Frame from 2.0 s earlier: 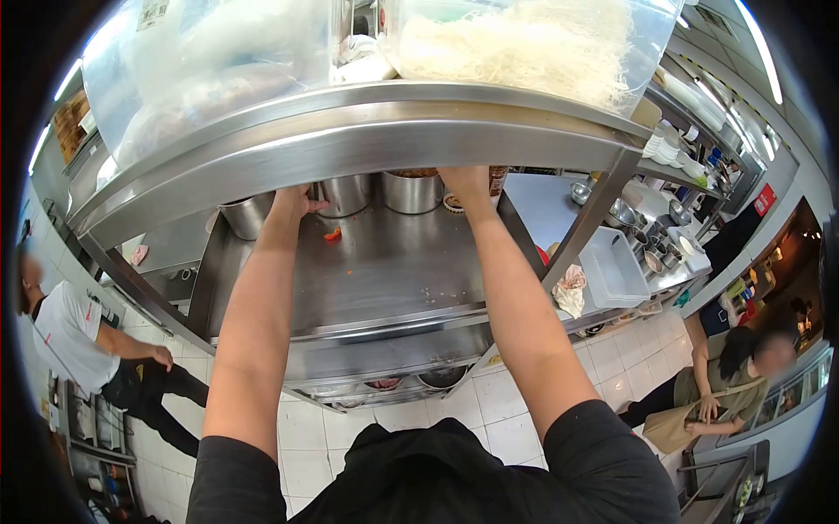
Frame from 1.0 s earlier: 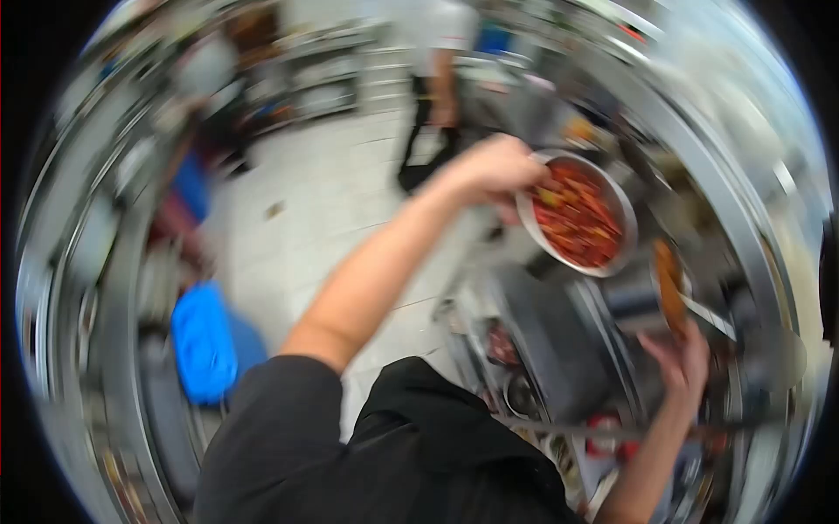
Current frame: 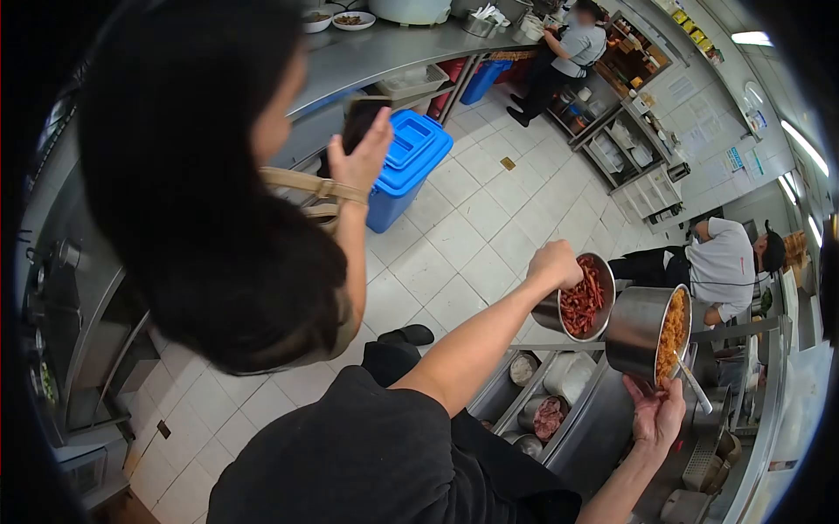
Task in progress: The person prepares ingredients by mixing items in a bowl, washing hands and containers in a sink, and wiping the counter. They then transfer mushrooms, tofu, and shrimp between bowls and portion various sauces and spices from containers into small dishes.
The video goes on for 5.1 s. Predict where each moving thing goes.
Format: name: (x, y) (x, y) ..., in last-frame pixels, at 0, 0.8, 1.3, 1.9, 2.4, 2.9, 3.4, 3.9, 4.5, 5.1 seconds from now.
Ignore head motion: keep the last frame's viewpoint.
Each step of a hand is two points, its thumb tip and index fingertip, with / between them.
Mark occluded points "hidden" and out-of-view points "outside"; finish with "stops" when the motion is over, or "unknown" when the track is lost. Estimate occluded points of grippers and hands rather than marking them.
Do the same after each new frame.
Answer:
steel pot of dried red chilies: (577, 297) (410, 376) (205, 82) (186, 65) (213, 57) (225, 54) stops
steel pot of orange paste with spoon: (649, 335) (470, 349) (229, 26) (230, 14) (251, 34) stops
steel mushroom soaking pot: (716, 401) (716, 401) (716, 401) (716, 401) (716, 401) (716, 401) (716, 401) (717, 410) (715, 419) (629, 273)
soaked brown mushrooms: hidden hidden hidden hidden hidden hidden hidden hidden (723, 421) (631, 269)
left hand: (568, 272)/(561, 269) (408, 333)/(403, 337) (174, 82)/(177, 85) (176, 64)/(177, 66) (200, 56)/(201, 59) (203, 47)/(201, 51) (336, 166)/(359, 159) (565, 302)/(567, 294) (727, 408)/(720, 407) (602, 242)/(599, 246)
right hand: (669, 378)/(662, 363) (511, 393)/(500, 389) (272, 22)/(269, 33) (240, 16)/(242, 21) (265, 30)/(266, 34) (292, 35)/(293, 39) (561, 303)/(558, 305) (714, 414)/(723, 414) (687, 453)/(688, 448) (679, 318)/(676, 318)

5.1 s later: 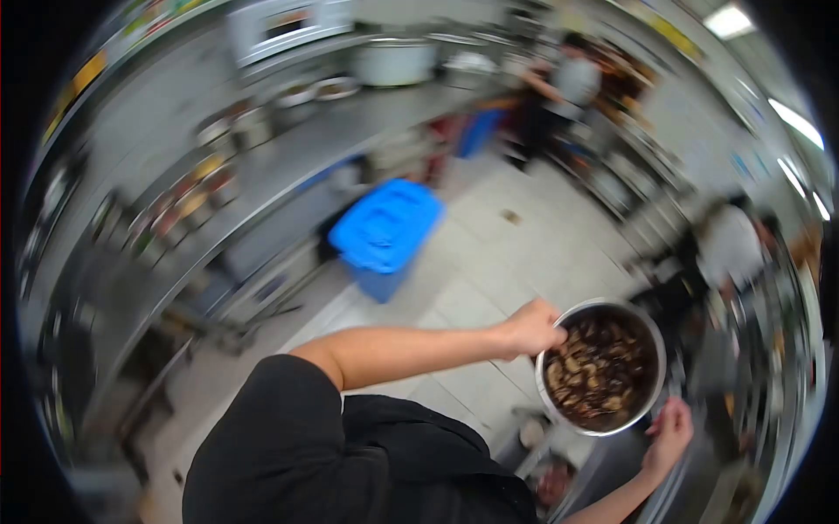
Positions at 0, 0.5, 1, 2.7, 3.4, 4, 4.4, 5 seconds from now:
steel mushroom soaking pot: (600, 367) (174, 322) (139, 272) (75, 408) (75, 345) (69, 307) (69, 303) (46, 341)
soaked brown mushrooms: (598, 369) (184, 335) (155, 302) (104, 425) (88, 348) (72, 306) (73, 304) (47, 345)
left hand: (560, 342)/(559, 345) (176, 359)/(178, 358) (153, 322)/(152, 324) (110, 441)/(110, 440) (85, 361)/(87, 361) (67, 324)/(67, 316) (67, 324)/(67, 318) (46, 361)/(47, 360)
right hand: (669, 403)/(667, 401) (271, 179)/(272, 180) (187, 137)/(188, 140) unknown

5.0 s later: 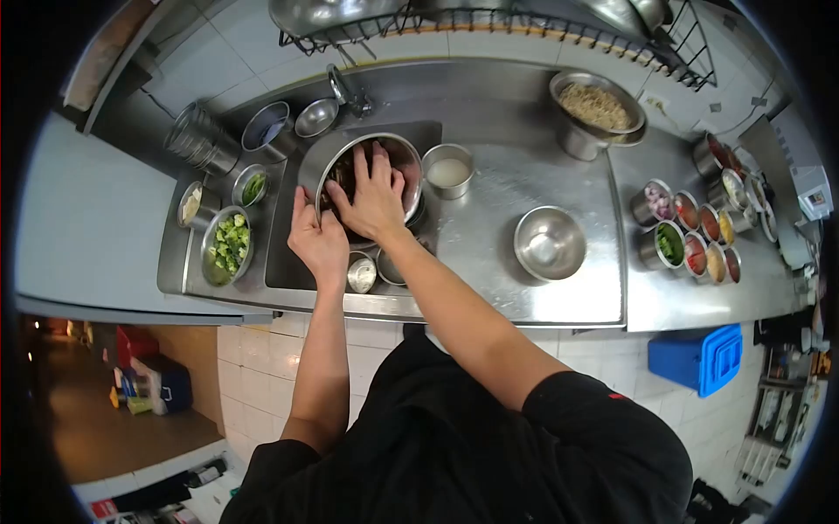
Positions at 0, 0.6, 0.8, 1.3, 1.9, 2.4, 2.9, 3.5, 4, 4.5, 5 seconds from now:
steel mushroom soaking pot: (370, 183) (291, 152) (289, 150) (289, 141) (288, 143) (362, 220) (561, 156) (615, 185) (622, 188) (599, 171) (575, 161)
steel mixing bowl: (549, 244) (549, 244) (549, 244) (549, 244) (549, 244) (549, 244) (541, 211) (562, 234) (571, 243) (568, 234) (562, 242)
soaked brown mushrooms: (345, 177) hidden hidden hidden hidden (368, 224) (552, 184) (563, 233) (573, 243) (569, 235) (562, 242)
left hand: (322, 213)/(326, 214) (264, 177)/(258, 193) (259, 169)/(254, 191) (259, 165)/(252, 187) (259, 169)/(251, 189) (332, 241)/(331, 227) (504, 165)/(494, 181) (573, 186)/(566, 200) (583, 197)/(579, 208) (559, 176)/(552, 188) (532, 155)/(529, 164)
right hand: (336, 188)/(365, 146) (271, 160)/(297, 135) (270, 155)/(293, 130) (269, 151)/(286, 128) (263, 151)/(283, 128) (504, 221)/(519, 209) (575, 221)/(572, 231) (585, 247)/(582, 249) (595, 258)/(592, 263) (591, 253)/(587, 256) (590, 252)/(590, 254)

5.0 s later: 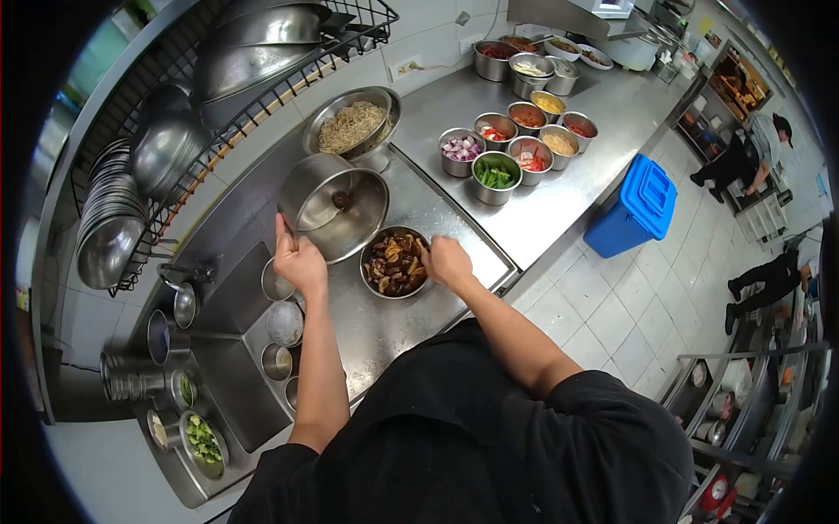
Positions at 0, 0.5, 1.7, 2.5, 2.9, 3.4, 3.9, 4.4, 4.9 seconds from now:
steel mushroom soaking pot: (333, 207) (351, 195) (343, 250) (317, 362) (266, 339) (244, 331) (262, 337) stops
steel mixing bowl: (396, 262) (390, 271) (507, 65) (489, 57) (489, 57) hidden hidden hidden hidden
soaked brown mushrooms: (396, 262) (391, 277) (513, 61) hidden hidden hidden hidden hidden hidden
steel cup with cloudy liquid: (275, 279) (275, 279) (275, 279) (275, 279) (275, 279) (246, 307) (248, 341) stops
left hand: (299, 236)/(301, 246) (316, 237)/(316, 242) (348, 269)/(346, 278) (330, 404)/(330, 404) (271, 358)/(272, 358) (239, 354)/(243, 354) (265, 357)/(271, 363) (258, 348)/(258, 348) (230, 296)/(231, 291)
right hand: (423, 249)/(426, 250) (373, 250)/(364, 242) (533, 69)/(533, 75) (447, 53)/(445, 59) (298, 264)/(293, 248) (254, 320)/(252, 315) (251, 335)/(247, 330) (246, 307)/(255, 312) (209, 285)/(212, 285)

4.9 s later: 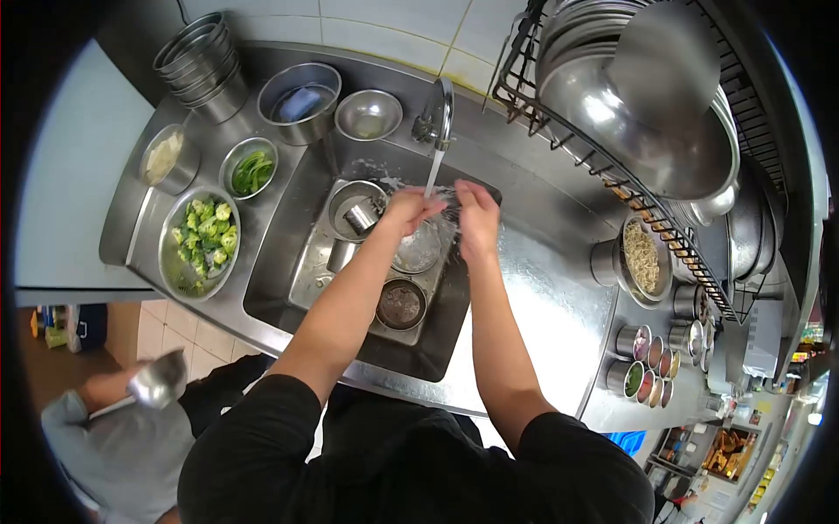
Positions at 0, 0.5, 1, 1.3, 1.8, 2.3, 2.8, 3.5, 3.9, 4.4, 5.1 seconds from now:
left hand: (428, 195)/(431, 190) (417, 341)/(406, 327) (426, 519)/(421, 517) outside outside outside outside outside outside outside outside
right hand: (462, 191)/(456, 189) (424, 299)/(425, 284) (394, 512)/(389, 506) (401, 517)/(391, 513) outside outside outside outside outside outside outside

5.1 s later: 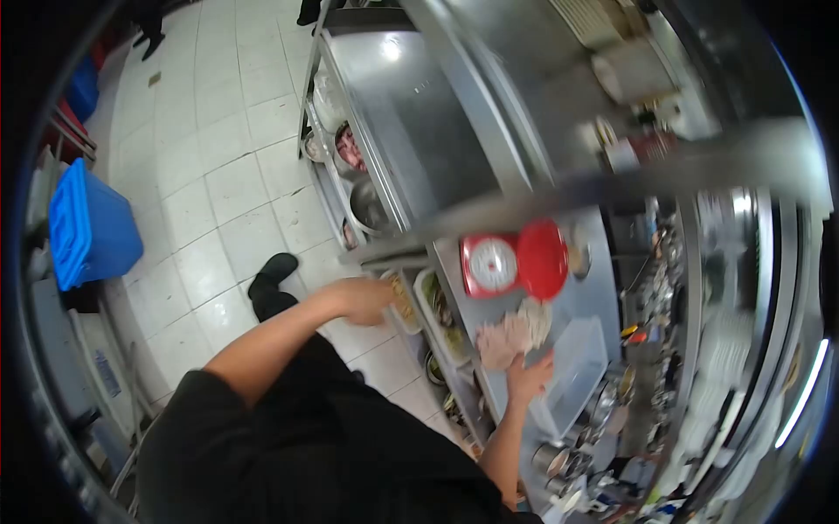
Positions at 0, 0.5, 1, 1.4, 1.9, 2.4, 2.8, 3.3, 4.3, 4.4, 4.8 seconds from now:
plastic box with light blue lid: hidden (500, 36) (500, 36) (500, 36) (502, 32) (403, 27) (369, 44) (328, 82) (269, 285) (264, 284) (261, 114)
translucent plastic lid: hidden (485, 40) (519, 45) (514, 45) (514, 45) hidden hidden hidden hidden hidden hidden
long flat dark packet with red label: (489, 77) (489, 77) (489, 77) (476, 51) (490, 149) stops
left hand: (381, 323)/(400, 299) (281, 112)/(276, 120) (256, 157)/(254, 163) (254, 139)/(252, 143) (254, 124)/(254, 127) (400, 22)/(392, 33) (377, 29)/(373, 35) (281, 49)/(280, 53) (168, 212)/(168, 201) (151, 233)/(156, 229) (168, 89)/(172, 103)
right hand: (524, 356)/(545, 353) (478, 68)/(504, 64) (521, 44)/(537, 42) (462, 54)/(472, 54) (494, 31)/(502, 27) (415, 34)/(433, 28) (465, 82)/(481, 84) (434, 97)/(441, 107) (373, 345)/(378, 336) (375, 321)/(384, 319) (370, 104)/(376, 132)

